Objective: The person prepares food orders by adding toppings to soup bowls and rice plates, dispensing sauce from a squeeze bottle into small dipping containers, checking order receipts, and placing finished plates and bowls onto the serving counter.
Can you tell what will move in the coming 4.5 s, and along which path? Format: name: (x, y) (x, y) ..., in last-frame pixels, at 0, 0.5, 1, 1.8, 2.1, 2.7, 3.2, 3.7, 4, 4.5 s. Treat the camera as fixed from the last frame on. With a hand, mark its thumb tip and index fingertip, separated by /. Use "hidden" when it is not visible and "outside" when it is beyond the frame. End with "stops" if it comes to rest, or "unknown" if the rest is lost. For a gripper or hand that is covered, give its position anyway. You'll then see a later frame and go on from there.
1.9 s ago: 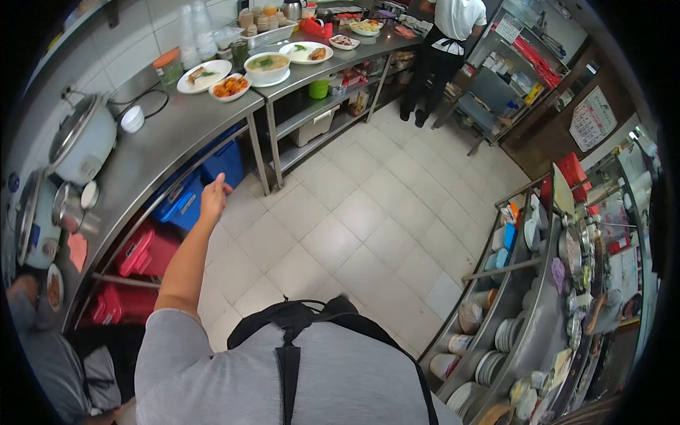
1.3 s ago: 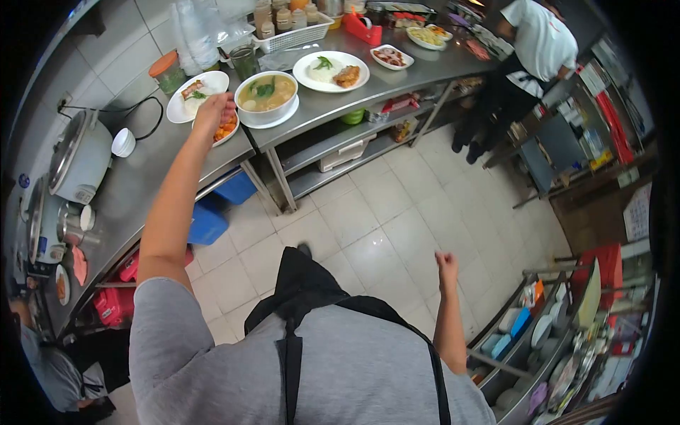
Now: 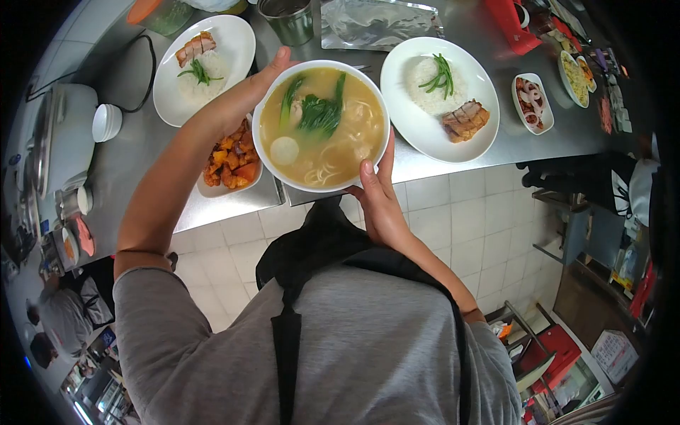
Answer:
white bowl of noodle soup with saucer: (321, 126) (394, 127) (562, 185) (578, 139) (568, 120) stops
left hand: (285, 51)/(304, 71) (371, 31)/(354, 47) (594, 143)/(564, 136) (597, 111)/(580, 110) (585, 87)/(569, 90) (575, 22)/(572, 20) (540, 7)/(537, 0) outside (611, 77)/(608, 72) (599, 125)/(597, 119)
right hand: (365, 159)/(387, 133) (482, 176)/(471, 135) (599, 225)/(587, 195) (605, 161)/(593, 147) (598, 146)/(583, 130) (607, 120)/(608, 122) (602, 105)/(602, 106) (598, 96)/(597, 98) stops

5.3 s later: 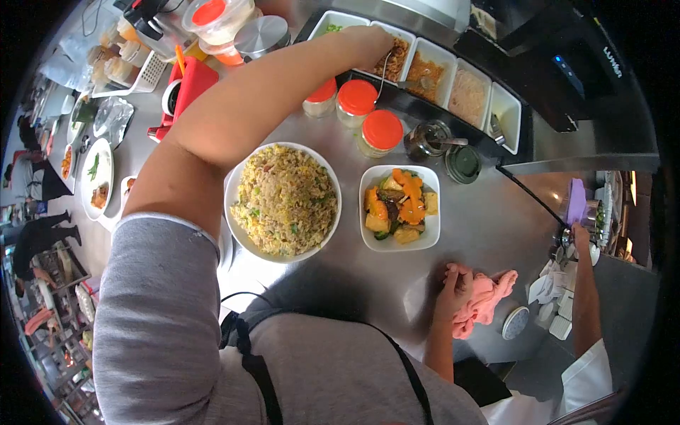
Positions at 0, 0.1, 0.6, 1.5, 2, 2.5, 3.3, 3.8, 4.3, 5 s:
white bowl of noodle soup with saucer: (223, 246) (223, 246) (223, 246) (223, 246) (223, 246) (195, 241) (190, 245) (183, 246) (177, 249) (172, 252)
pink cloth: (483, 300) (483, 300) (475, 303) (308, 341) (170, 335) (157, 250) (161, 202) (156, 209) (143, 216) (146, 265)
left hand: (369, 66)/(375, 55) (371, 64)/(379, 56) (383, 39)/(378, 37) (157, 272)/(159, 265) (155, 335)/(151, 330) (148, 232)/(151, 223) (183, 210)/(193, 205) (162, 209)/(164, 204) (160, 210)/(158, 209) (147, 241)/(144, 241)
right hand: (453, 268)/(450, 270) (452, 268)/(450, 269) (472, 300)/(481, 287) (289, 369)/(293, 364) (215, 333)/(217, 311) (196, 299)/(213, 238) (194, 301)/(216, 233) (191, 296)/(211, 232) (193, 294)/(193, 246) (193, 292)/(194, 253)

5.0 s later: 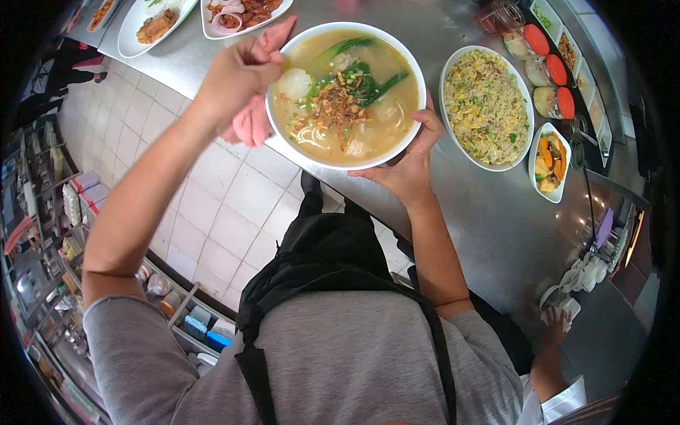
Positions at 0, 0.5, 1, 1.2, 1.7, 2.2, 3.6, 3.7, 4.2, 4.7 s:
white bowl of noodle soup with saucer: (345, 96) (351, 95) (359, 88) (358, 88) (367, 85) (380, 78) (344, 100) (363, 114) (536, 256) (542, 291)
pink cloth: (253, 109) (264, 125) (260, 69) (261, 86) (392, 187) (479, 235) (512, 236) stops
left hand: (282, 67)/(269, 67) (277, 66)/(274, 71) (330, 24)/(331, 22) (308, 38)/(308, 39) (347, 142)/(363, 136) (459, 206)/(455, 209) (241, 30)/(285, 36) (245, 27)/(295, 33) (557, 205)/(516, 158) (583, 276)/(564, 273)
right hand: (348, 171)/(415, 109) (331, 184)/(409, 130) (365, 169)/(459, 98) (371, 164)/(443, 78) (385, 152)/(439, 82) (464, 243)/(486, 190) (423, 151)/(421, 115) (441, 168)/(439, 128) (546, 301)/(553, 270) (525, 326)/(532, 312)

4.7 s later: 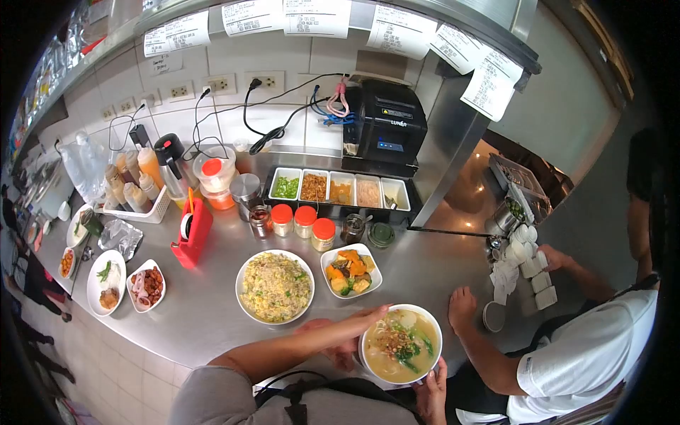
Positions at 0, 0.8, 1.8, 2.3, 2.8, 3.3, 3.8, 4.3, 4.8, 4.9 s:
white bowl of noodle soup with saucer: (401, 344) (406, 337) (408, 313) (422, 319) (438, 297) (463, 259) (468, 235) (466, 207) (461, 200) (461, 200)
pink cloth: (338, 346) (338, 346) (274, 338) (286, 340) (278, 339) (280, 338) (280, 340) (279, 338) (274, 341) (273, 340)
left hand: (387, 309)/(396, 319) (376, 328)/(375, 317) (305, 360)/(305, 354) (313, 354)/(316, 350) (308, 353)/(312, 350) (312, 349)/(314, 344) (310, 357)/(313, 344) (310, 355)/(313, 342) (309, 362)/(311, 344) (309, 362)/(311, 344)
right hand: (430, 370)/(436, 356) (408, 365)/(409, 360) (401, 345)/(397, 341) (404, 347)/(402, 346) (413, 327)/(412, 328) (438, 283)/(438, 279) (448, 264)/(448, 262) (456, 234)/(456, 234) (458, 235)/(463, 234) (454, 240)/(459, 237)

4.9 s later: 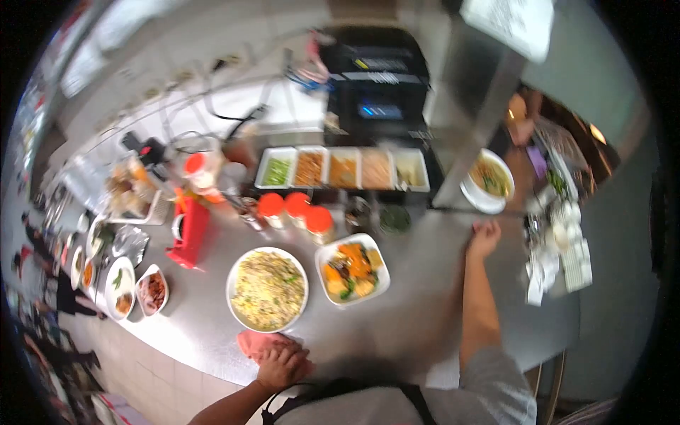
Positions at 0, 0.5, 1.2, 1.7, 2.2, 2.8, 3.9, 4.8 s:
left hand: (303, 370)/(304, 353) (190, 360)/(176, 359) (158, 349)/(166, 352) (155, 347)/(162, 350) (153, 344)/(161, 348) stops
right hand: (485, 223)/(491, 221) (364, 171)/(360, 145) (96, 110)/(88, 79) (98, 107)/(88, 78) (106, 114)/(96, 83) (106, 103)/(105, 60) (141, 73)/(107, 53) (144, 70)/(102, 48)

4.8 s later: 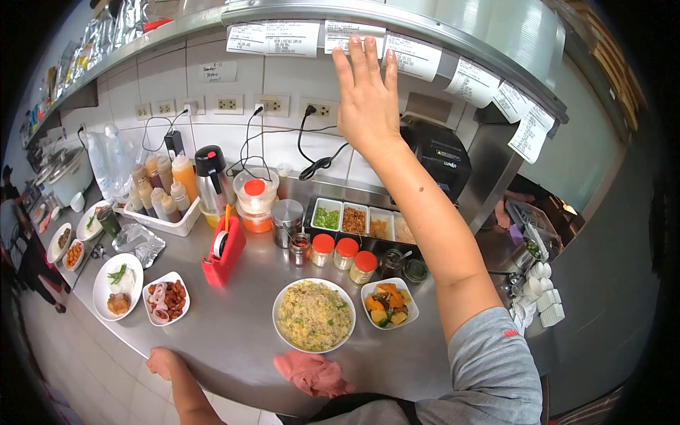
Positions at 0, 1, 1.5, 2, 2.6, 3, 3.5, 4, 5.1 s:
pink cloth: (312, 374) (312, 374) (312, 374) (297, 365) (307, 372) (327, 378) stops
left hand: (150, 354)/(154, 361) (151, 355)/(154, 363) (150, 354)/(154, 362) (165, 350)/(161, 353) (152, 351)/(156, 360) (157, 351)/(148, 350) (168, 346)/(161, 345) stops
right hand: (351, 93)/(340, 50) (341, 82)/(320, 46) (326, 109)/(306, 63) (300, 386)/(295, 381) (305, 387)/(301, 380) (407, 319)/(408, 304) (469, 122)/(478, 86) (463, 112)/(461, 72) (466, 181)/(462, 149)

